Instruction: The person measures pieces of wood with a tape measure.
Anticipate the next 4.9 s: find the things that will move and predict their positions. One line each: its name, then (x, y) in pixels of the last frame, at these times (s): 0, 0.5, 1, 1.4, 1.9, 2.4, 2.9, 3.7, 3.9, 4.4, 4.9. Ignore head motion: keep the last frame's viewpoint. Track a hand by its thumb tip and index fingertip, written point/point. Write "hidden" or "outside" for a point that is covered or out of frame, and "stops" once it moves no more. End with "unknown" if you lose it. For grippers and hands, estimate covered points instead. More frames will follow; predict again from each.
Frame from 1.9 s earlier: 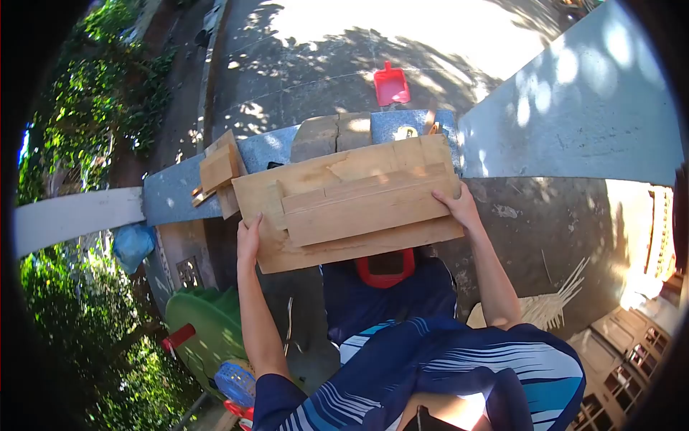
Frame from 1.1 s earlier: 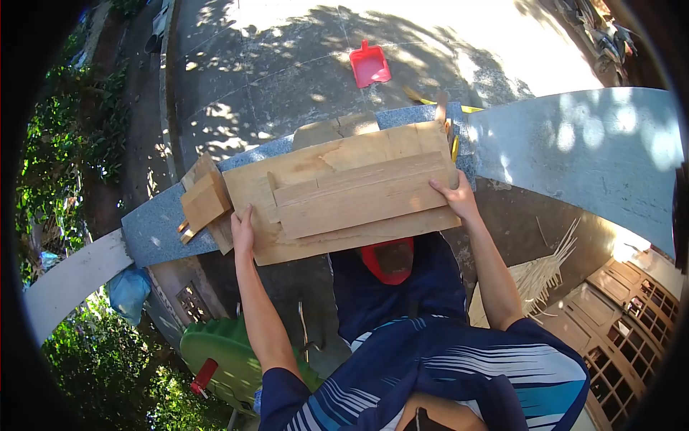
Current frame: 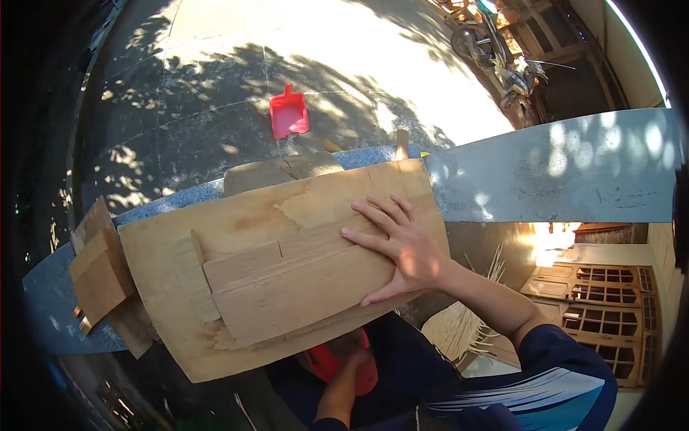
large plywood board: (289, 267) (289, 267) (289, 267) (289, 267) (289, 267) (289, 267) (289, 267) (290, 232) (304, 240) (316, 246) (316, 246)
thick wooden plank: (307, 275) (307, 275) (307, 275) (307, 275) (307, 275) (307, 275) (307, 275) (341, 227) (340, 223) (345, 240) (345, 240)
small pale wood stick: (196, 277) (196, 277) (196, 277) (196, 277) (196, 277) (196, 277) (205, 259) (220, 232) (206, 226) hidden hidden
red plastic stool: (342, 361) (310, 345) (334, 337) (352, 330) (375, 321) stops
yellow-handled paintbrush: (428, 200) (428, 200) (428, 200) (428, 200) (428, 200) (428, 200) (428, 200) (428, 200) (428, 200) (428, 200) (408, 190)
left hand: (375, 347)/(367, 346) (314, 295)/(304, 287) (307, 287)/(298, 276) (367, 367)/(360, 348) outside (219, 421)/(209, 412) (161, 345)/(154, 325) (222, 295)/(186, 291) (238, 277)/(223, 267) (251, 366)/(240, 366) (229, 396)/(211, 400)
right hand: (365, 302)/(346, 232) (375, 302)/(358, 228) (374, 305)/(360, 232) (413, 301)/(410, 232) (474, 236)/(461, 227) (424, 193)/(422, 179) (422, 199)/(422, 186) (414, 210)/(417, 198) (422, 215)/(425, 202) (410, 218)/(414, 207) (400, 206)/(406, 199)

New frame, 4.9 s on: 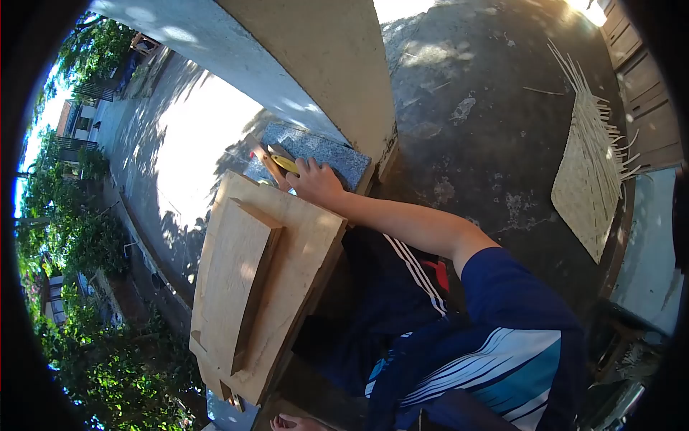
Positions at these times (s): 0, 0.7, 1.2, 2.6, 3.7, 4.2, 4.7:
yellow-handled paintbrush: (291, 166) (318, 143) stops
left hand: (282, 408)/(274, 413) (268, 414)/(262, 417) (280, 421)/(274, 424) (249, 408)/(246, 408) (230, 357)/(206, 343) (232, 352)/(208, 341) (231, 366)/(208, 360)
right hand: (299, 185)/(296, 176) (284, 212)/(260, 204) (286, 212)/(262, 205) (294, 171)/(274, 155) (275, 188)/(265, 166) (259, 194)/(259, 194) (257, 149)/(264, 146)

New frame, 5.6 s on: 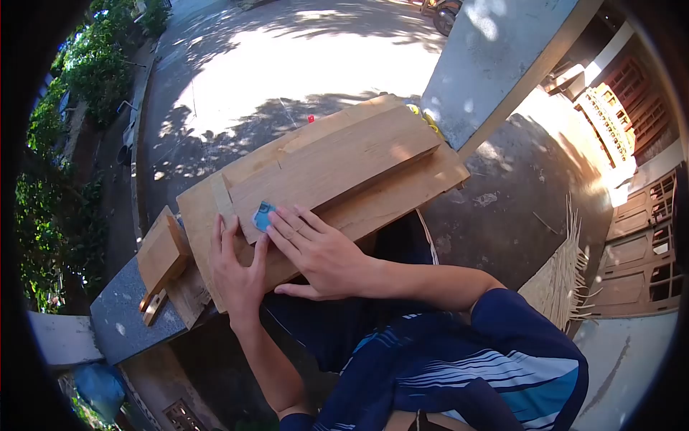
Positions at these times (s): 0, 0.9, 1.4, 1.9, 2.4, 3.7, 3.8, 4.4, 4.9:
small pale wood stick: (223, 200) (223, 200) (223, 200) (223, 200) (226, 200) (177, 301) (182, 298) stops
yellow tape measure: (438, 132) (438, 132) (436, 128) hidden hidden (439, 119) (422, 157) (354, 172) (391, 153)
left hand: (263, 237)/(236, 217) (252, 241)/(232, 225) (247, 243)/(228, 226) (237, 229)/(226, 217) (224, 184)/(209, 175) (170, 280)/(156, 277) (231, 246)/(216, 222) (344, 188)/(313, 156) (278, 207)/(277, 212)
right hand: (283, 275)/(279, 218) (471, 131)/(469, 121) (430, 139)/(428, 134) (420, 144)/(409, 125) (427, 140)/(422, 119) (437, 141)/(423, 89) (419, 177)/(391, 113) (349, 208)/(317, 146) (384, 170)/(380, 142)

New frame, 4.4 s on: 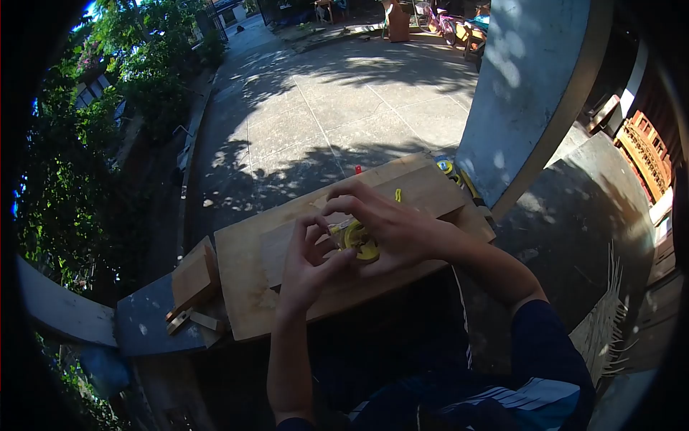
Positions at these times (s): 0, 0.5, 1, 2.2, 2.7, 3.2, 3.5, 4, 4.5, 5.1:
yellow tape measure: (360, 237) (402, 218) (476, 186) (479, 187) (471, 188) (462, 193) (465, 193) (470, 189) (477, 188) (481, 187)
left hand: (352, 250)/(328, 217) (294, 260)/(294, 264) (269, 276)/(266, 287) (268, 288)/(261, 274) (269, 289)/(264, 276) stops
right hand: (356, 269)/(326, 212) (394, 235)/(394, 207) (477, 182)/(478, 175) (469, 185)/(482, 175) (472, 183)/(481, 175) (474, 182)/(481, 173) (474, 183)/(482, 173) (476, 184)/(484, 173) (468, 190)/(484, 174) (468, 191)/(484, 175)

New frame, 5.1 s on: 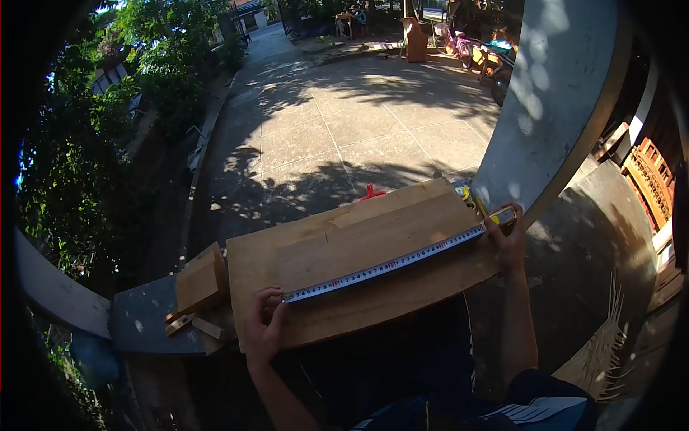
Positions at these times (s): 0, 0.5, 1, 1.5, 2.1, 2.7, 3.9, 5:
yellow tape measure: (502, 218) (500, 216) (471, 173) (269, 239) (271, 236) (267, 240) (268, 240) (447, 170)
left hand: (285, 306)/(280, 295) (284, 305)/(279, 294) (267, 339)/(260, 330) (294, 310)/(284, 310) (291, 305)/(282, 306) (291, 304)/(283, 305) (293, 306)/(285, 308) (268, 275)/(265, 267)
right hand: (487, 220)/(502, 205) (484, 218)/(505, 202) (467, 172)/(476, 140) (270, 267)/(256, 231) (274, 257)/(264, 227) (271, 264)/(256, 231) (268, 261)/(255, 229) (424, 177)/(441, 162)

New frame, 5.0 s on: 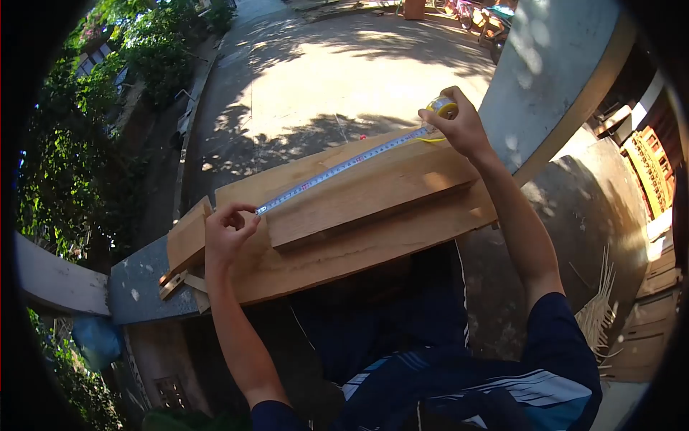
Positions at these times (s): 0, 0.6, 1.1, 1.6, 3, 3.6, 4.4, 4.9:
yellow tape measure: (441, 109) (487, 130) (482, 137) (478, 133) hidden (476, 135) stops
right hand: (417, 115)/(435, 104) (467, 132)/(480, 123) (465, 145)/(472, 128) (461, 134)/(481, 117) unknown

